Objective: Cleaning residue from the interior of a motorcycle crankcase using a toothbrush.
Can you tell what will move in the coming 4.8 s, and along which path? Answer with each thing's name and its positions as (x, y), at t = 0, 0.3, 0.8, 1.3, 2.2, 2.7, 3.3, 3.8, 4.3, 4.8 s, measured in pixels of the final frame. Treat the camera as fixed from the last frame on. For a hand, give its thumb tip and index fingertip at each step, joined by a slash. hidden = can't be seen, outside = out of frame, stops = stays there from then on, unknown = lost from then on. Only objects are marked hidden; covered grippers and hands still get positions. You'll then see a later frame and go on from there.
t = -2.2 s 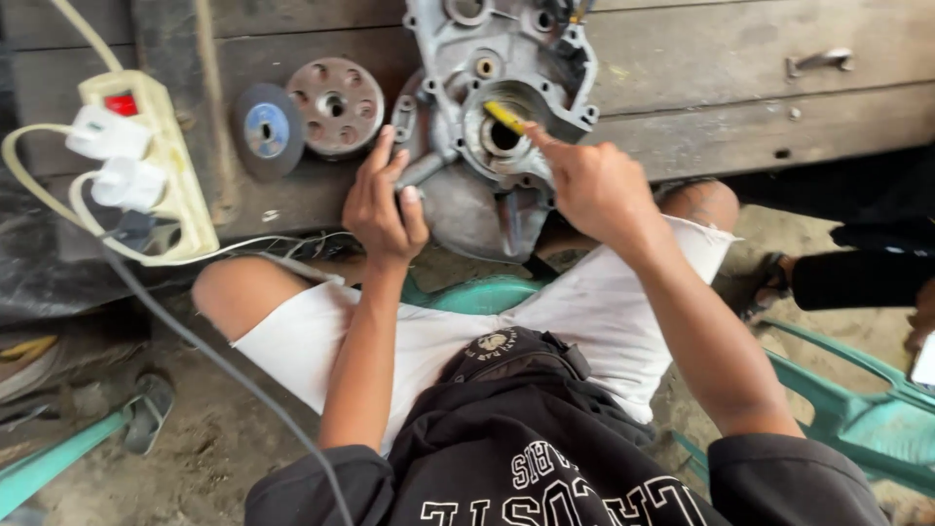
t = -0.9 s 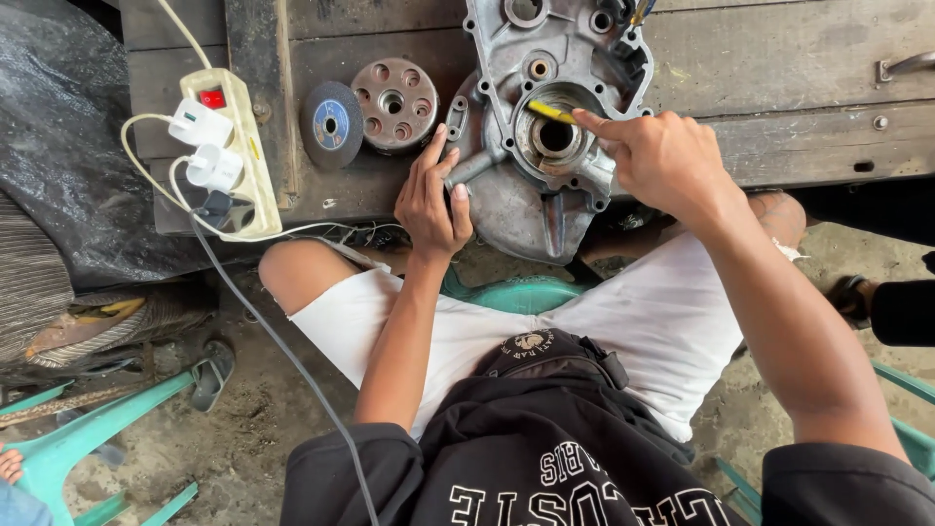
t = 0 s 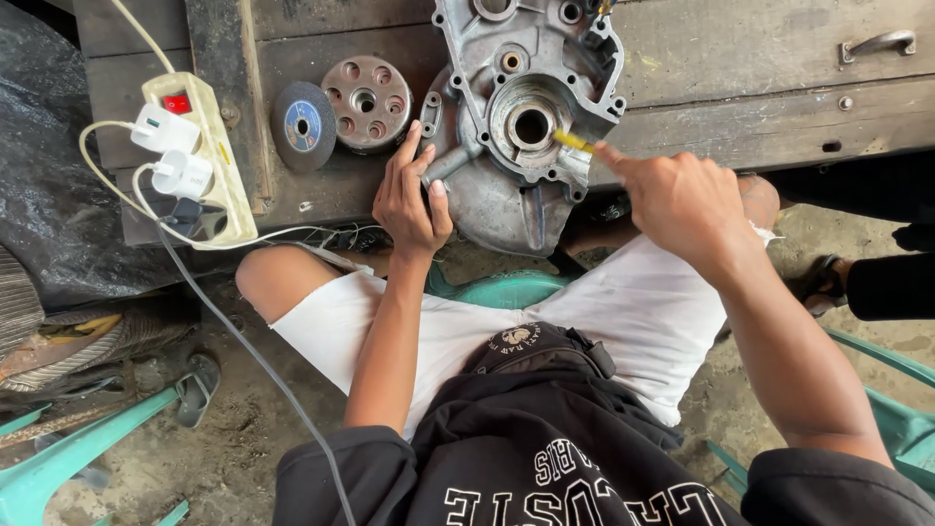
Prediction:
yellow toothbrush: (590, 148) (590, 145) (582, 147) (725, 162) (577, 152) (536, 136) (540, 143) (569, 116) (541, 152) (566, 117)
right hand: (632, 182)/(605, 163) (627, 183)/(597, 156) (618, 194)/(593, 161) (710, 196)/(743, 148) (602, 189)/(586, 157) (571, 161)/(554, 148) (577, 164)/(559, 148) (591, 148)/(574, 121) (581, 170)/(558, 158) (596, 147)/(578, 119)

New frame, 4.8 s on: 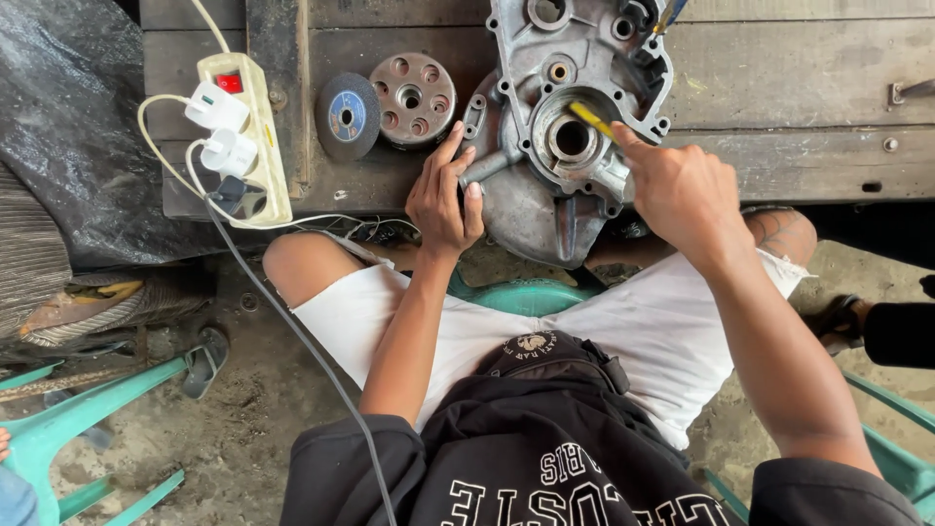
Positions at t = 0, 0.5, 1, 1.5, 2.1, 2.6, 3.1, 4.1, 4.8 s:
yellow toothbrush: (608, 130) (594, 131) (592, 133) (576, 137) (615, 99) (621, 183) (619, 160) (608, 149) (615, 144)
right hand: (635, 162)/(619, 133) (631, 161)/(608, 144) (630, 158)/(604, 150) (607, 114)/(630, 159) (664, 82)/(668, 106) (652, 246)/(635, 188) (648, 221)/(633, 167) (628, 192)/(618, 150) (632, 185)/(624, 146)

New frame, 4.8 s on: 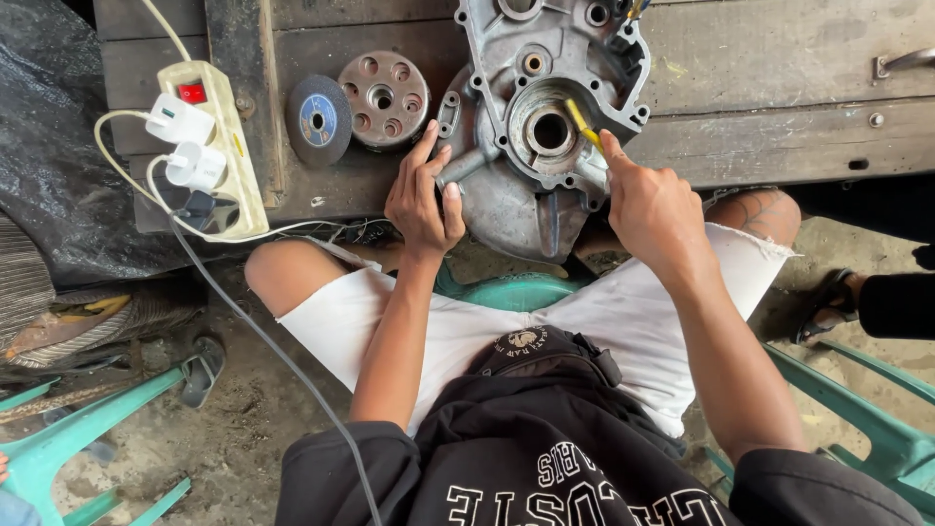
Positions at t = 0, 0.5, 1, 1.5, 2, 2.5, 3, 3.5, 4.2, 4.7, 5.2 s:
right hand: (614, 179)/(605, 139) (620, 198)/(605, 153) (620, 186)/(605, 147) (622, 160)/(600, 127) (622, 164)/(597, 129) (630, 176)/(609, 140) (625, 168)/(599, 126) (631, 196)/(604, 138) (620, 168)/(602, 130) (628, 184)/(605, 134) (624, 194)/(599, 136)

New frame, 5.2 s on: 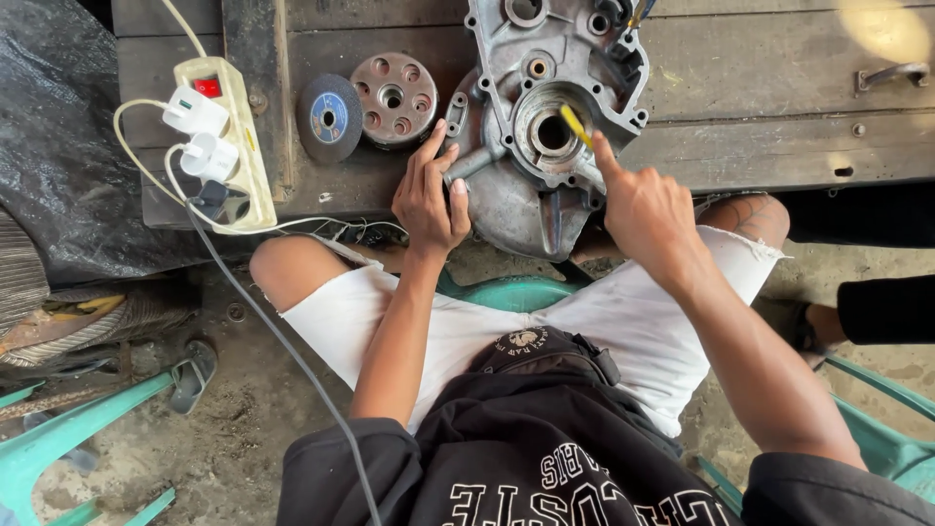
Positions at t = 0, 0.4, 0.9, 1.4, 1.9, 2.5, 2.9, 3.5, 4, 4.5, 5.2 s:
yellow toothbrush: (589, 142) (588, 129) (596, 138) (595, 155) (594, 144) (572, 122) (574, 120) (567, 150) (609, 144) (554, 156) (598, 156)
right hand: (623, 195)/(599, 139) (618, 165)/(599, 130) (627, 175)/(606, 140) (629, 203)/(606, 157) (629, 194)/(606, 143) (609, 150)/(584, 126) (610, 153)/(584, 123) (612, 175)/(584, 157) (641, 180)/(620, 145) (604, 192)/(570, 166) (630, 197)/(608, 160)

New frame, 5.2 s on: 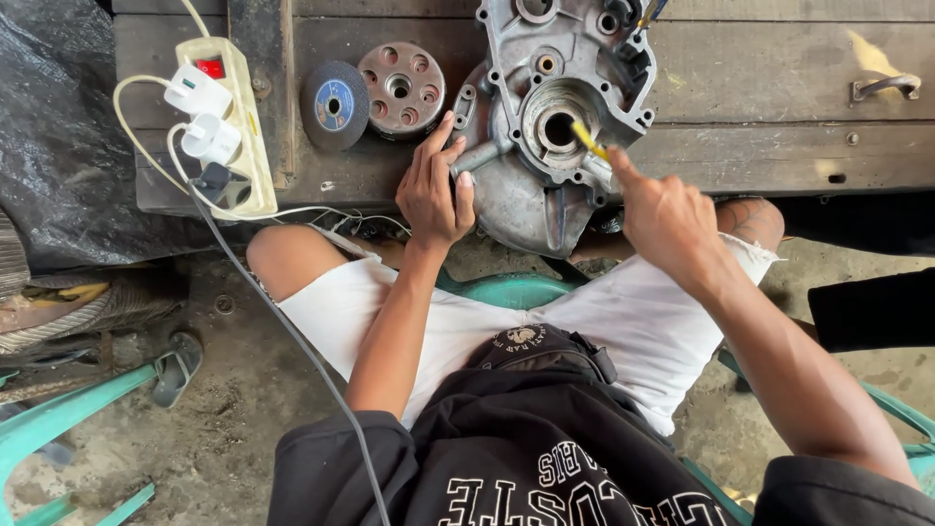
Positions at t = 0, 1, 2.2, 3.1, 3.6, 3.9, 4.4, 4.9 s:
yellow toothbrush: (602, 153) (560, 139) (607, 144) (604, 136) (602, 159) (603, 142) (604, 150) (599, 125)
right hand: (633, 195)/(612, 157) (604, 169)/(572, 144) (660, 165)/(626, 129) (625, 174)/(612, 135) (631, 207)/(613, 161) (633, 191)/(613, 143) (639, 210)/(618, 150) (628, 182)/(610, 123)

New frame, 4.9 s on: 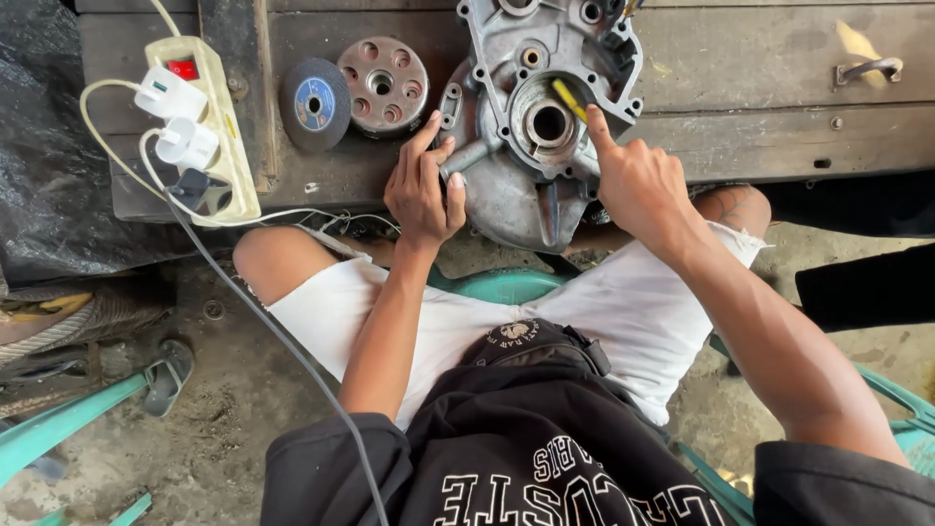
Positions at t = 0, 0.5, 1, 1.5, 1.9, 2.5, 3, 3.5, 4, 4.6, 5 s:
yellow toothbrush: (584, 117) (599, 132) (589, 114) (594, 126) (586, 110) (588, 113) (599, 123) (602, 122) (606, 131) (599, 120) (599, 117)
right hand: (616, 174)/(595, 115) (630, 184)/(602, 136) (621, 160)/(590, 120) (626, 169)/(597, 133) (626, 153)/(590, 119) (624, 148)/(595, 119) (638, 168)/(606, 126) (640, 161)/(612, 136) (647, 169)/(615, 144) (637, 157)/(609, 134) (627, 164)/(600, 135)

